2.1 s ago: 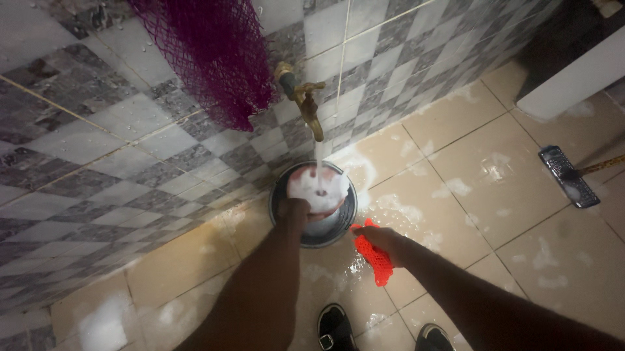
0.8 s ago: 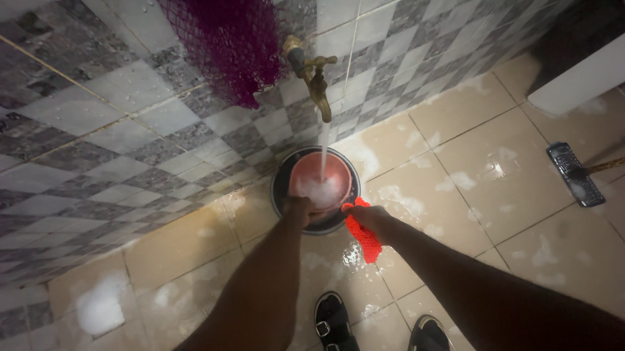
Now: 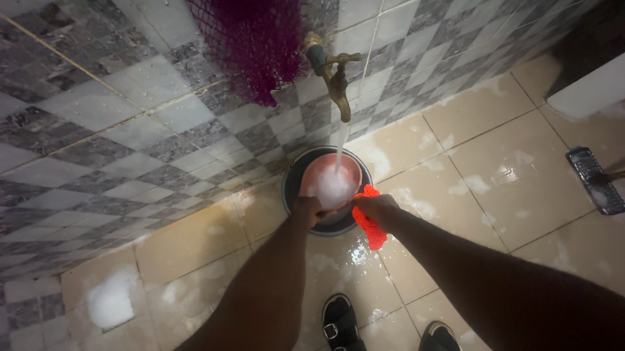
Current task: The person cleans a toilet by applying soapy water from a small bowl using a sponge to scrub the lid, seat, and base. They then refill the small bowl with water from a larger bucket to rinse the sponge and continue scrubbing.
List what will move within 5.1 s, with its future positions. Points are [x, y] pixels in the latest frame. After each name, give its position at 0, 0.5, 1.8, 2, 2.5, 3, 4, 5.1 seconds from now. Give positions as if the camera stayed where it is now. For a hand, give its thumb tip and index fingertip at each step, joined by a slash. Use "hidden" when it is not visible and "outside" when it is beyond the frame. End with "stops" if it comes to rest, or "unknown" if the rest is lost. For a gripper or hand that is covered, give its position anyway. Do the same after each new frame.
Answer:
small pink plastic bowl: [331, 182] [338, 208] [378, 188] [368, 174] [374, 170] [378, 175] [335, 181] [317, 173]
orange mesh sponge: [369, 219] [373, 216] [396, 212] [388, 204] [394, 202] [399, 205] [354, 159] [359, 174]
brass tap handle: [343, 59] [343, 59] [335, 54] [319, 70] [314, 65] [313, 56] [324, 24] [324, 24]
left hand: [326, 201]/[326, 201] [322, 207]/[325, 208] [353, 60]/[320, 56] [334, 66]/[325, 60] [325, 84]/[326, 73] [330, 68]/[321, 56] [332, 215]/[317, 197] [331, 209]/[316, 210]
right hand: [355, 202]/[363, 208] [356, 190]/[372, 206] [376, 186]/[367, 195] [389, 179]/[383, 184] [399, 178]/[402, 181] [403, 183]/[408, 189] [343, 173]/[362, 149] [346, 168]/[343, 165]

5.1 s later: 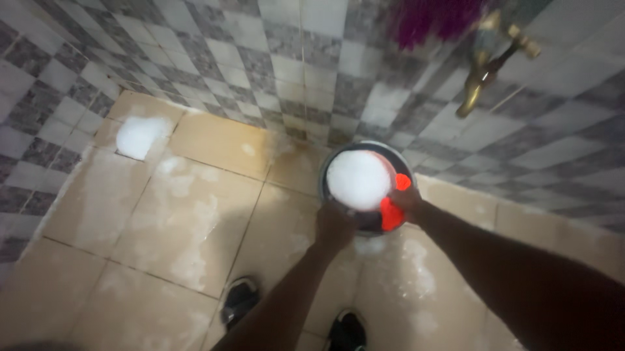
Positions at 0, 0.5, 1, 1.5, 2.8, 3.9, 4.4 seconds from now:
small pink plastic bowl: [360, 179] [328, 204] outside outside outside outside hidden
orange mesh sponge: [394, 207] [379, 228] [258, 292] outside outside outside hidden
left hand: [353, 214]/[339, 206] [316, 244]/[309, 217] outside outside outside outside unknown
right hand: [387, 194]/[386, 190] [364, 221]/[356, 212] [223, 285]/[229, 286] outside outside outside unknown

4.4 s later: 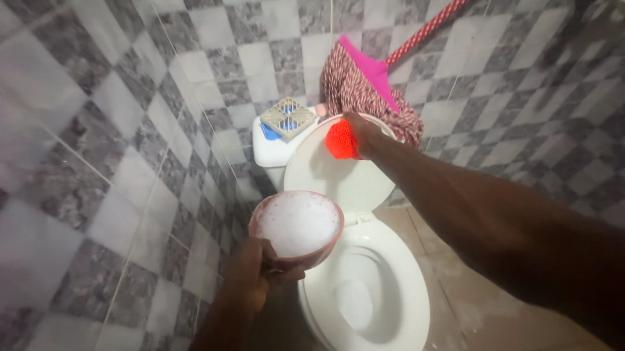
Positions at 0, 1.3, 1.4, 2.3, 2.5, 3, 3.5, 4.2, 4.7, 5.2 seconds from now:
small pink plastic bowl: [296, 228] [283, 327] [283, 327] [302, 296] [297, 290] [265, 260] [251, 254] [247, 244] [246, 239] [232, 240]
orange mesh sponge: [342, 140] [354, 326] [358, 305] [338, 272] [340, 254] [289, 221] [283, 214] [300, 228] [301, 219] [294, 222]
white toilet lid: [339, 168] [314, 271] stops
left hand: [270, 250]/[278, 243] outside outside [271, 310]/[265, 300] [263, 298]/[265, 298] [231, 265]/[239, 269] [218, 260]/[222, 262] [211, 243]/[212, 246] [212, 234]/[217, 243] [199, 239]/[199, 247]
right hand: [341, 112]/[349, 131] [352, 314]/[349, 315] [359, 306]/[369, 293] [322, 304]/[322, 275] [323, 275]/[329, 247] [288, 249]/[282, 228] [287, 220]/[286, 217] [294, 236]/[297, 230] [287, 229]/[295, 220] [298, 225]/[295, 220]

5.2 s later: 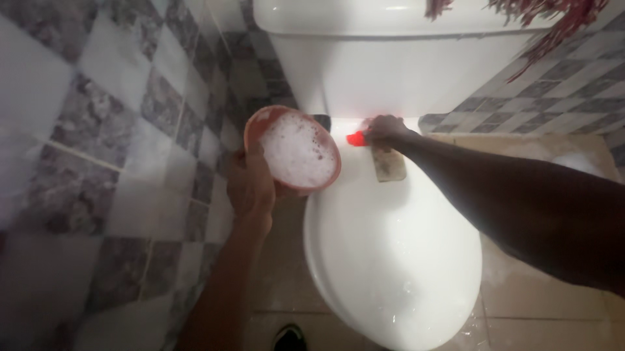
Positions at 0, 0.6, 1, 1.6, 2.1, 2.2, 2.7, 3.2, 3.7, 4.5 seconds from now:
small pink plastic bowl: [292, 150] [312, 139] [254, 134] [314, 169] [406, 140] [407, 135] [337, 172] [321, 230] outside hidden
orange mesh sponge: [362, 137] [364, 145] [327, 95] [405, 157] [570, 117] [605, 129] [515, 142] [554, 221] outside hidden
left hand: [253, 142]/[252, 149] [273, 131]/[270, 135] [208, 141]/[218, 139] [274, 119]/[284, 118] [329, 63]/[331, 63] [327, 63]/[328, 64] [245, 82]/[266, 77] [131, 224]/[201, 163] outside unknown
right hand: [367, 141]/[364, 134] [350, 166]/[341, 159] [336, 76]/[332, 81] [413, 116]/[395, 124] [598, 56]/[543, 60] outside/[577, 60] [528, 87]/[477, 96] [576, 138]/[504, 147] outside unknown

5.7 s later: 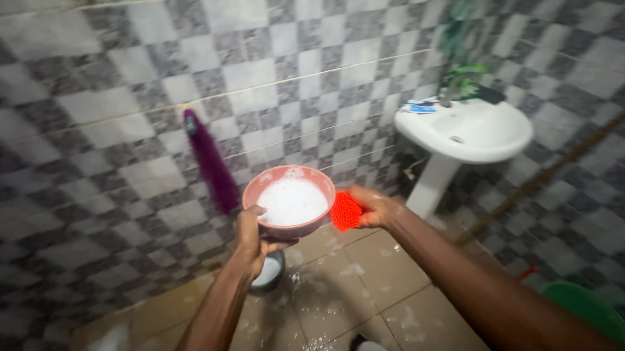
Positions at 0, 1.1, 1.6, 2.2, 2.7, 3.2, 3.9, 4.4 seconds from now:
small pink plastic bowl: [289, 201] [431, 160] [408, 169] [300, 258] outside outside outside outside
orange mesh sponge: [346, 211] [474, 177] [448, 171] [344, 202] [226, 260] outside outside outside
left hand: [263, 208]/[273, 213] [414, 159]/[412, 169] [394, 170]/[390, 181] [293, 280]/[285, 280] outside outside outside outside
right hand: [333, 196]/[324, 201] [466, 156]/[454, 163] [433, 149]/[428, 161] [319, 187]/[321, 200] [195, 242]/[202, 252] outside outside outside

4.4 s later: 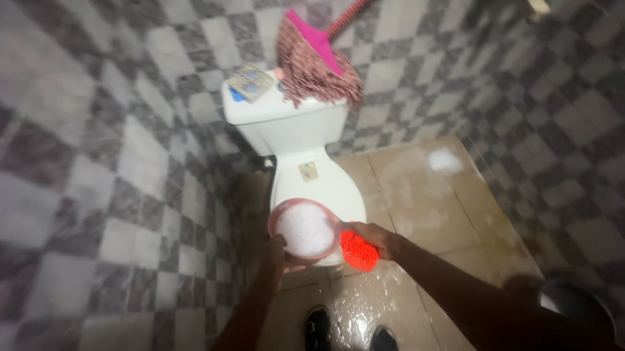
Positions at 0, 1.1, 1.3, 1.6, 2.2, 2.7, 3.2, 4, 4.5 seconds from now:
small pink plastic bowl: [305, 231] [467, 296] [479, 296] [456, 288] [460, 305] [467, 293] [415, 287] [431, 316] outside
orange mesh sponge: [358, 251] [493, 311] [510, 288] [492, 317] outside [617, 279] [522, 286] [362, 232] hidden
left hand: [289, 237]/[289, 235] [405, 277]/[394, 284] [414, 284]/[403, 289] [442, 288]/[429, 289] [460, 312]/[457, 305] [464, 295]/[454, 296] [401, 280]/[391, 281] [414, 294]/[414, 296] outside
right hand: [341, 225]/[340, 237] [475, 316]/[471, 316] [479, 282]/[474, 282] [475, 288]/[467, 290] outside [597, 305]/[610, 323] [502, 265]/[509, 281] [447, 314]/[446, 307] outside

